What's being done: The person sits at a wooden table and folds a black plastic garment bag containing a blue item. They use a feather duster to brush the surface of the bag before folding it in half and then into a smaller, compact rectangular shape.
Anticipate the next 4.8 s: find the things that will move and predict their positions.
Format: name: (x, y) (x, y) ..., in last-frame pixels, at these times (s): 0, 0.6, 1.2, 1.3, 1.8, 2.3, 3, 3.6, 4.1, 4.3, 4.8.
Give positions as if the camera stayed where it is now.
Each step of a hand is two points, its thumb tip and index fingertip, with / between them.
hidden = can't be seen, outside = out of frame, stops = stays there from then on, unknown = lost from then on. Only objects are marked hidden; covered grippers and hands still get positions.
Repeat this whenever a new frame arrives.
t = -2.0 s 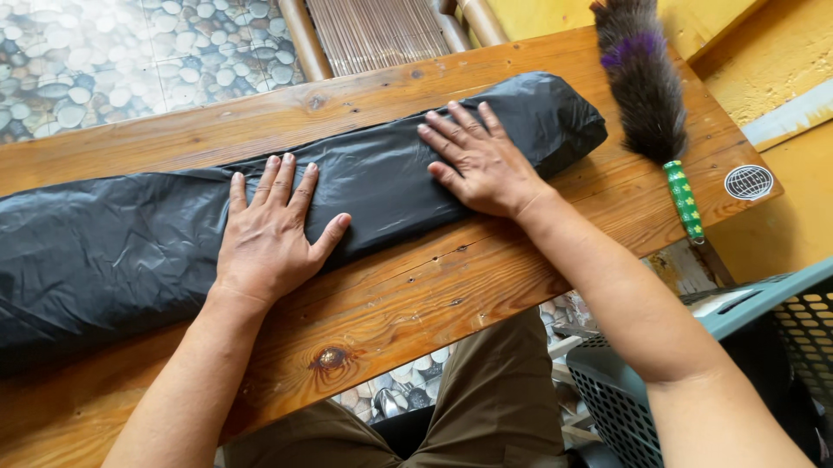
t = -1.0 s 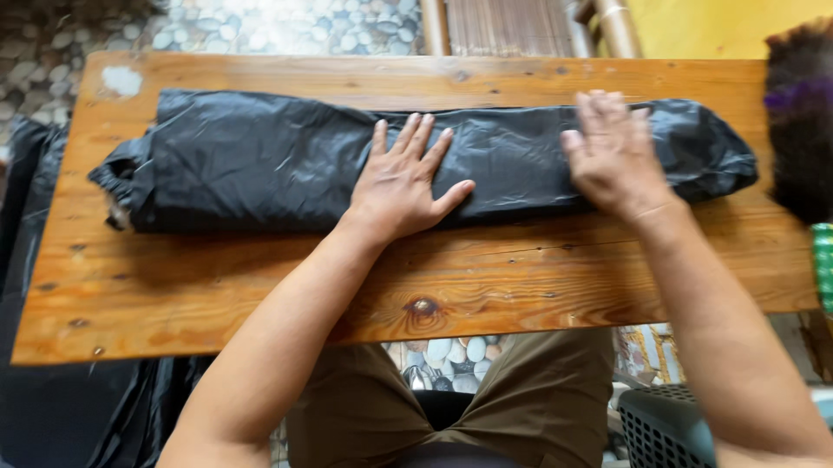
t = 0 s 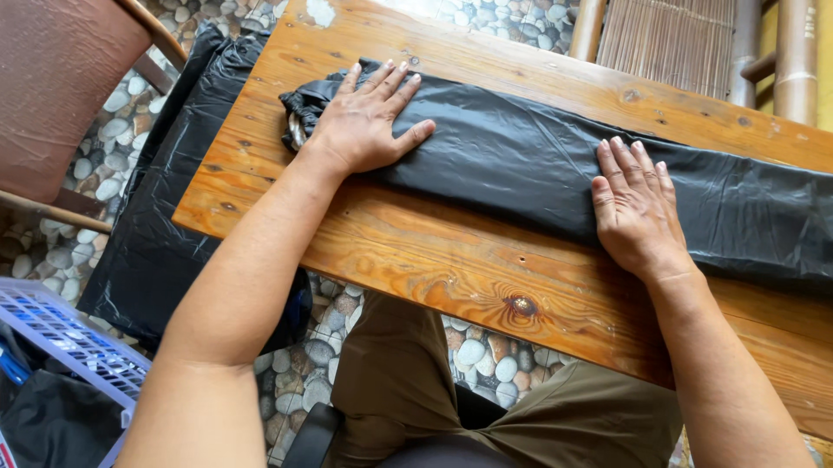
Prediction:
black plastic garment bag: (586, 175) (558, 165) (568, 168) (569, 168) (579, 170) (583, 167) (592, 169) (607, 175) (611, 179) (622, 179) (641, 191)
left hand: (432, 126)/(420, 74) (431, 127)/(418, 77) (424, 116)/(417, 74) (424, 114)/(415, 71) (408, 112)/(400, 70) (386, 78)/(376, 48) (342, 99)/(318, 110) (397, 133)/(357, 92) (401, 149)/(385, 96) (406, 161)/(408, 91) (414, 160)/(439, 120)
right hand: (598, 183)/(603, 146) (548, 147)/(568, 109) (436, 153)/(449, 111) (435, 152)/(449, 111) (430, 134)/(448, 93) (392, 132)/(403, 97) (392, 130)/(404, 96) (394, 129)/(406, 96) (418, 116)/(422, 86) (449, 92)/(449, 77) (494, 68)/(497, 35)

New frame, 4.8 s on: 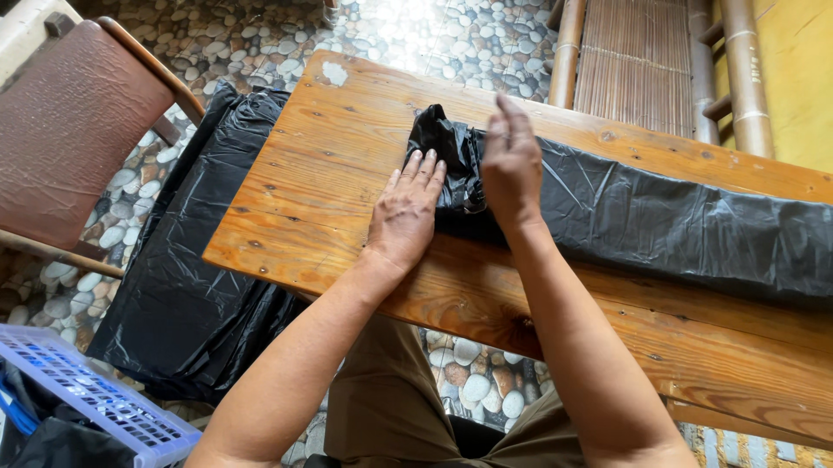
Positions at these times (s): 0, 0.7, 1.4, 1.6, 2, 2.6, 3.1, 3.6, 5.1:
black plastic garment bag: (625, 218) (637, 223) (646, 224) (646, 224) (649, 226) (653, 227) (663, 230) (668, 230) (695, 230)
left hand: (421, 200)/(442, 164) (462, 165)/(454, 133) (459, 184)/(457, 149) (455, 185)/(457, 145) (424, 152)/(414, 121) (471, 178)/(437, 161) (492, 191)/(442, 165) (493, 211)/(464, 156) (493, 231)/(521, 185)
right hand: (490, 121)/(491, 94) (454, 170)/(453, 142) (454, 160)/(469, 136) (439, 160)/(459, 139) (440, 166)/(451, 148) (475, 152)/(468, 134) (539, 137)/(497, 118) (553, 143)/(520, 127) (557, 177)/(573, 154)

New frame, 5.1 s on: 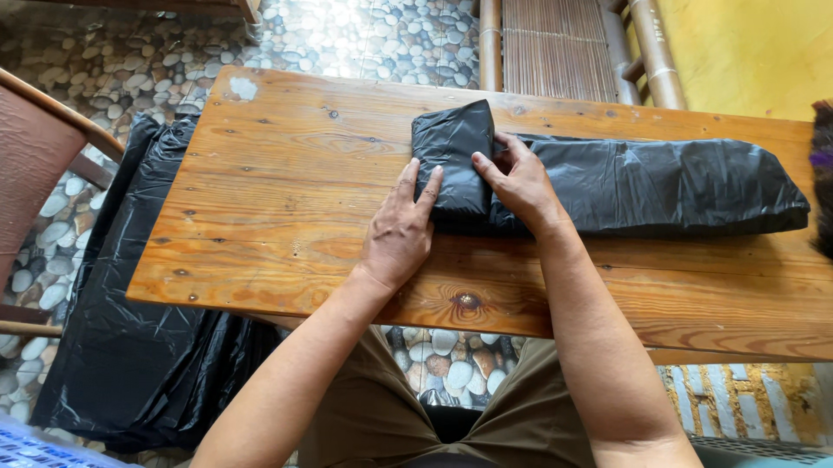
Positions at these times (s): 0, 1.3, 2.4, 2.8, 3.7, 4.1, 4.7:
left hand: (422, 220)/(437, 170) (484, 158)/(480, 137) (480, 162)/(475, 146) (481, 163)/(477, 145) (484, 169)/(488, 144) (484, 172)/(488, 146) (487, 176)/(488, 141)
right hand: (472, 158)/(485, 134) (495, 141)/(491, 121) (477, 230)/(484, 165) (484, 229)/(482, 169) (488, 222)/(483, 180) (485, 214)/(481, 182) (459, 162)/(475, 126)

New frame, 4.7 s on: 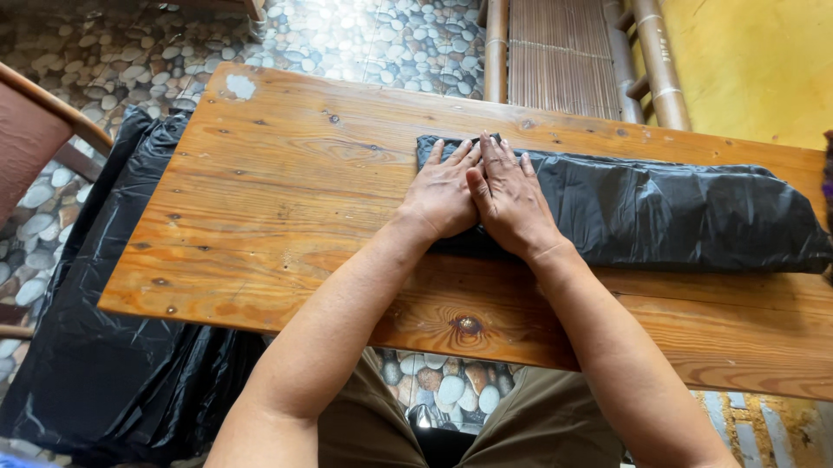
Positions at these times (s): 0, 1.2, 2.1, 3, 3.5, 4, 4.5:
black plastic garment bag: (614, 211) (615, 208) (626, 215) (621, 210) (621, 211) (620, 212) (591, 209)
left hand: (492, 190)/(494, 154) (452, 177)/(424, 167) (479, 182)/(464, 136) (489, 201)/(488, 163) (498, 195)/(496, 157) stops
right hand: (465, 175)/(482, 137) (488, 167)/(487, 137) (467, 221)/(482, 166) (504, 186)/(507, 147) (498, 194)/(493, 162) (526, 185)/(528, 159) (620, 186)/(632, 165)

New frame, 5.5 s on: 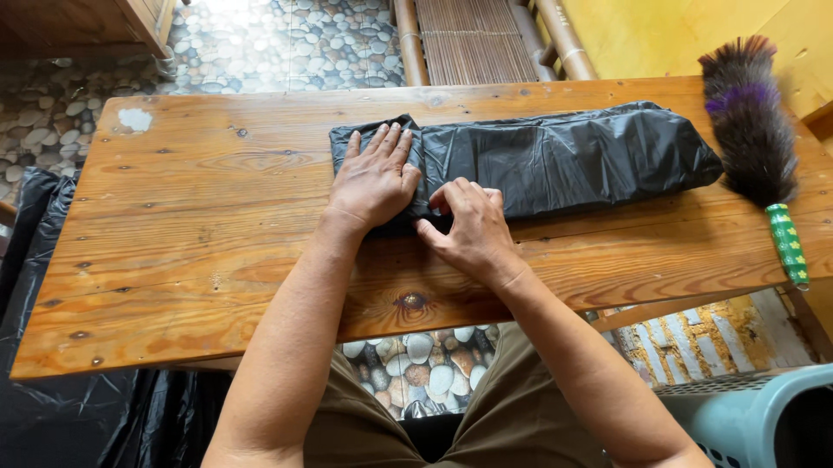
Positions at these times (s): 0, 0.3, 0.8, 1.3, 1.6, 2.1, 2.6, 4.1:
black plastic garment bag: (521, 166) (520, 164) (522, 165) (521, 165) (522, 163) (519, 166) (517, 165) (544, 154)
left hand: (411, 168)/(410, 134) (413, 168)/(412, 132) (417, 171)/(415, 132) (412, 171)/(412, 135) (408, 172)/(407, 136) (410, 174)/(405, 124) (385, 155)/(329, 150) (426, 152)/(399, 113)
right hand: (416, 225)/(434, 208) (423, 223)/(437, 217) (428, 222)/(441, 221) (428, 229)/(419, 200) (426, 227)/(418, 202) (412, 230)/(413, 197) (407, 229)/(414, 199) (445, 186)/(431, 166)

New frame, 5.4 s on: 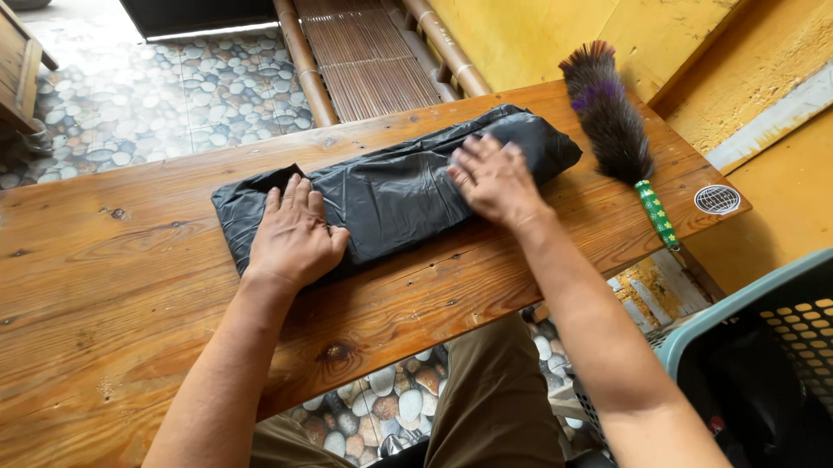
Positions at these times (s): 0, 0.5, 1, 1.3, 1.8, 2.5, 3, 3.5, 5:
black plastic garment bag: (397, 195) (398, 191) (396, 193) (401, 197) (396, 196) (400, 193) (394, 194) (375, 200) (366, 199)
left hand: (342, 230)/(318, 198) (369, 225)/(325, 187) (370, 226)/(335, 187) stops
right hand: (449, 169)/(454, 152) (496, 155)/(507, 138) (500, 147)/(506, 140) (497, 148)/(484, 130) (574, 171)/(579, 180) (517, 150)/(533, 153) (507, 155)/(515, 147) (499, 161)/(480, 143) (438, 157)/(452, 169)

